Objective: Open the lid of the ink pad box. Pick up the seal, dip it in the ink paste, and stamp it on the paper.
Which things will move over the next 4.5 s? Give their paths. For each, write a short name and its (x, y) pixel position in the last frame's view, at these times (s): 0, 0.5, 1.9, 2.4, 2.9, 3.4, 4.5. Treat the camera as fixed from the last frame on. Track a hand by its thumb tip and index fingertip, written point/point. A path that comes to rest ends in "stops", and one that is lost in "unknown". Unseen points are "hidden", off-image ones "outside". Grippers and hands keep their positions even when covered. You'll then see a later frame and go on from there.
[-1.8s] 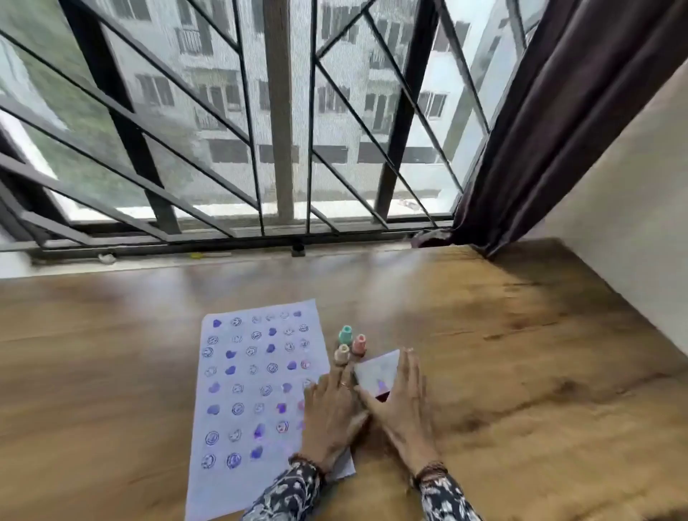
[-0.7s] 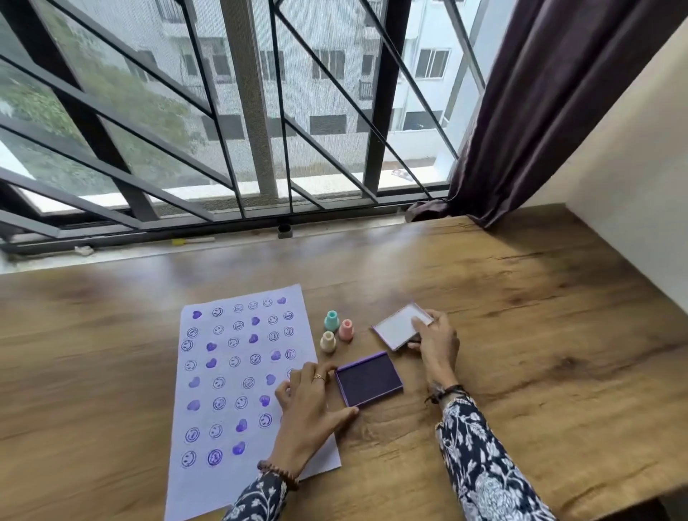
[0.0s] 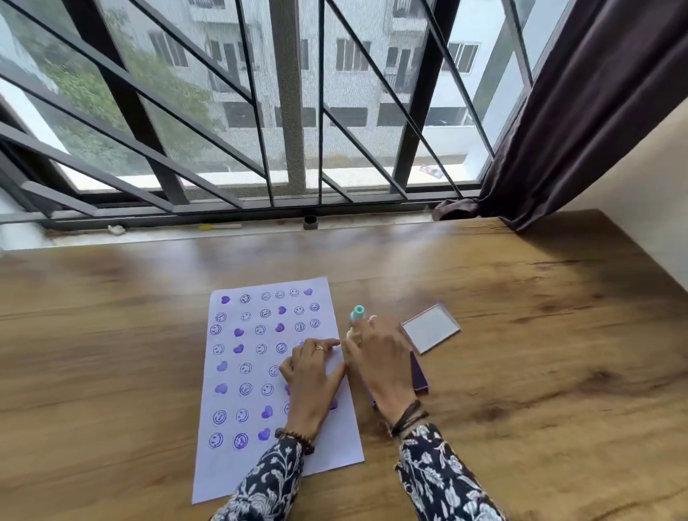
cream stamp: (353, 336) (370, 358) (401, 379) (396, 339) (386, 377) (304, 425) (288, 426)
left hand: (345, 354)/(340, 339) (365, 368)/(360, 351) (375, 389)/(357, 346) (379, 405)/(360, 363) (376, 406)/(354, 344) (264, 452)/(251, 379) (269, 453)/(248, 383)
right hand: (352, 326)/(355, 310) (374, 359)/(369, 350) (403, 385)/(403, 372) (397, 334)/(403, 337) (386, 368)/(391, 368) (296, 424)/(302, 415) (286, 419)/(289, 415)

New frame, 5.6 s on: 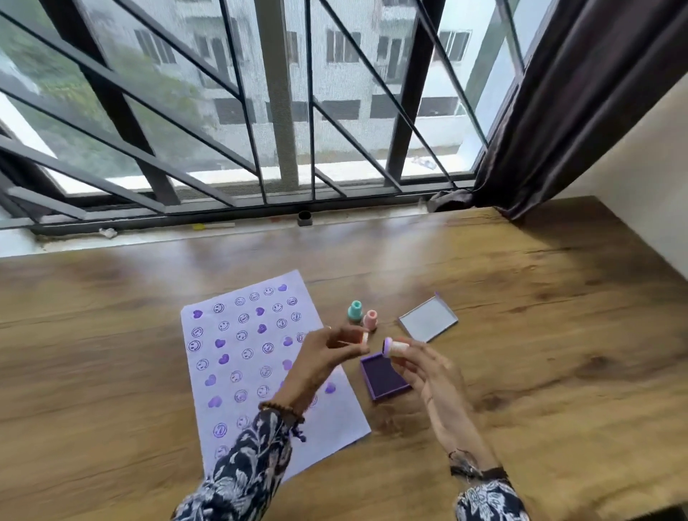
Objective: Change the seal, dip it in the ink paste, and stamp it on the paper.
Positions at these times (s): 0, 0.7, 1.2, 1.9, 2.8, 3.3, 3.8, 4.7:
cream stamp: (396, 348) (386, 343) (353, 336) stops
pink stamp: (370, 320) (370, 320) (370, 320) (380, 322) (404, 358) (392, 377) (389, 368) (330, 419)
pink stamp cap with yellow inside: hidden hidden hidden hidden (367, 357) (362, 390) (364, 393) (257, 414)
left hand: (366, 352)/(369, 337) (378, 355)/(374, 344) (349, 340)/(342, 333) (373, 335)/(360, 318) (375, 369)/(370, 343) (367, 397)/(371, 377) (368, 400)/(370, 380) (264, 424)/(267, 406)
right hand: (401, 351)/(389, 342) (391, 345)/(385, 331) (353, 330)/(356, 327) (381, 316)/(384, 308) (415, 354)/(403, 360) (387, 374)/(393, 369) (389, 356)/(390, 356) (324, 417)/(333, 405)

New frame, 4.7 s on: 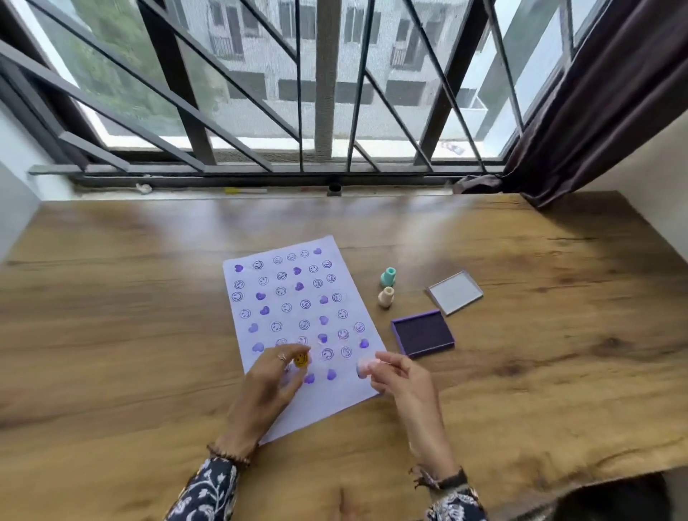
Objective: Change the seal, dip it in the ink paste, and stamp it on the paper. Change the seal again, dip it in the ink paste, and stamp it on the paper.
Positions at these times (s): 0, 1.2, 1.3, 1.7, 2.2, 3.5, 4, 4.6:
pink stamp: (368, 368) (364, 353) (376, 348) (349, 351) (383, 337) hidden hidden (405, 296)
teal stamp: (388, 277) (388, 277) (388, 277) (388, 277) (388, 277) (386, 270) (410, 282) (437, 337)
pink stamp cap with yellow inside: (301, 359) (296, 364) (295, 361) (329, 350) (369, 338) hidden hidden hidden
teal stamp cap: hidden hidden hidden hidden hidden hidden (397, 279) (399, 355)
left hand: (306, 368)/(311, 352) (302, 373)/(306, 353) (298, 372)/(303, 351) (329, 358)/(336, 346) (374, 348)/(372, 340) (381, 284)/(374, 267) (404, 292)/(398, 269) (401, 365)/(403, 345)
right hand: (366, 363)/(372, 355) (358, 349)/(364, 348) (378, 348)/(375, 343) (352, 355)/(355, 336) (381, 337)/(381, 329) (388, 269)/(389, 263) (425, 269)/(403, 281) (436, 332)/(440, 332)

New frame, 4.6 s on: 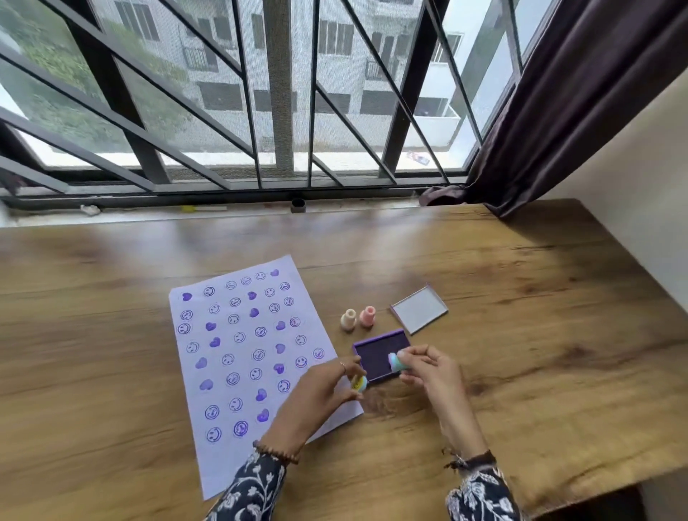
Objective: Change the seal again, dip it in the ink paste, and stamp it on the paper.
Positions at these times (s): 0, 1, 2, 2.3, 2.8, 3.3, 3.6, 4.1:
teal stamp: (398, 361) (396, 339) (327, 389) (327, 388) (348, 370) (322, 361) (343, 358) (349, 289)
teal stamp cap: (359, 382) (336, 366) (253, 383) (252, 384) (257, 374) (304, 363) (329, 360) hidden
left hand: (361, 393)/(364, 372) (340, 376)/(342, 352) (262, 397)/(259, 371) (261, 398)/(258, 372) (264, 385)/(260, 362) (307, 378)/(315, 362) (335, 378)/(329, 365) (347, 298)/(339, 286)
right hand: (396, 356)/(400, 357) (402, 335)/(393, 333) (314, 395)/(318, 381) (315, 393)/(319, 384) (356, 370)/(346, 363) (326, 372)/(326, 352) (344, 363)/(343, 348) (347, 287)/(348, 270)

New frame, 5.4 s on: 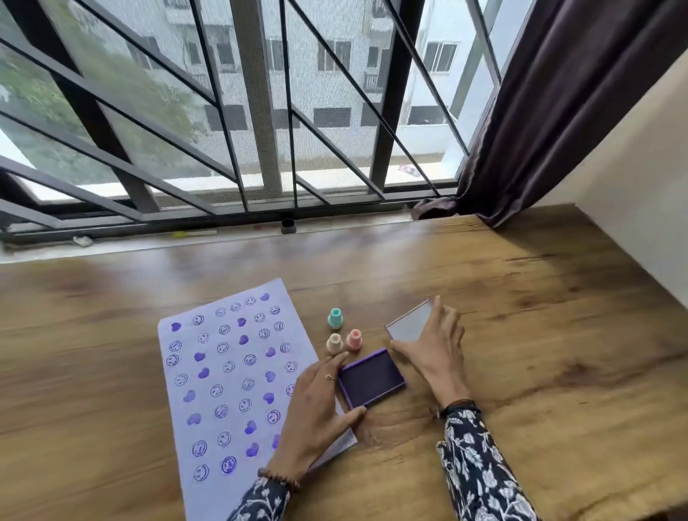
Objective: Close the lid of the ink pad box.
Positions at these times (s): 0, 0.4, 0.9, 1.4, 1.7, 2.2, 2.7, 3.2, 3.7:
white ink pad lid: (412, 324) (407, 341) (376, 374) (365, 383) (366, 388) (360, 384) (357, 376) (373, 378) (374, 375)
purple ink pad base: (371, 379) (363, 382) (353, 383) (350, 378) (352, 376) (350, 374) (351, 377) (373, 381) (374, 380)
left hand: (364, 406)/(347, 352) (358, 410)/(336, 357) (359, 409)/(334, 353) (347, 401)/(336, 347) (350, 405)/(330, 345) (347, 409)/(329, 346) (357, 408)/(332, 343) (355, 405)/(336, 367) (271, 417)/(253, 385)
right hand: (388, 340)/(437, 296) (386, 361)/(426, 308) (368, 387)/(363, 365) (345, 399)/(366, 355) (345, 407)/(374, 362) (340, 402)/(376, 351) (333, 389)/(381, 345) (386, 385)/(399, 358) (312, 442)/(321, 411)

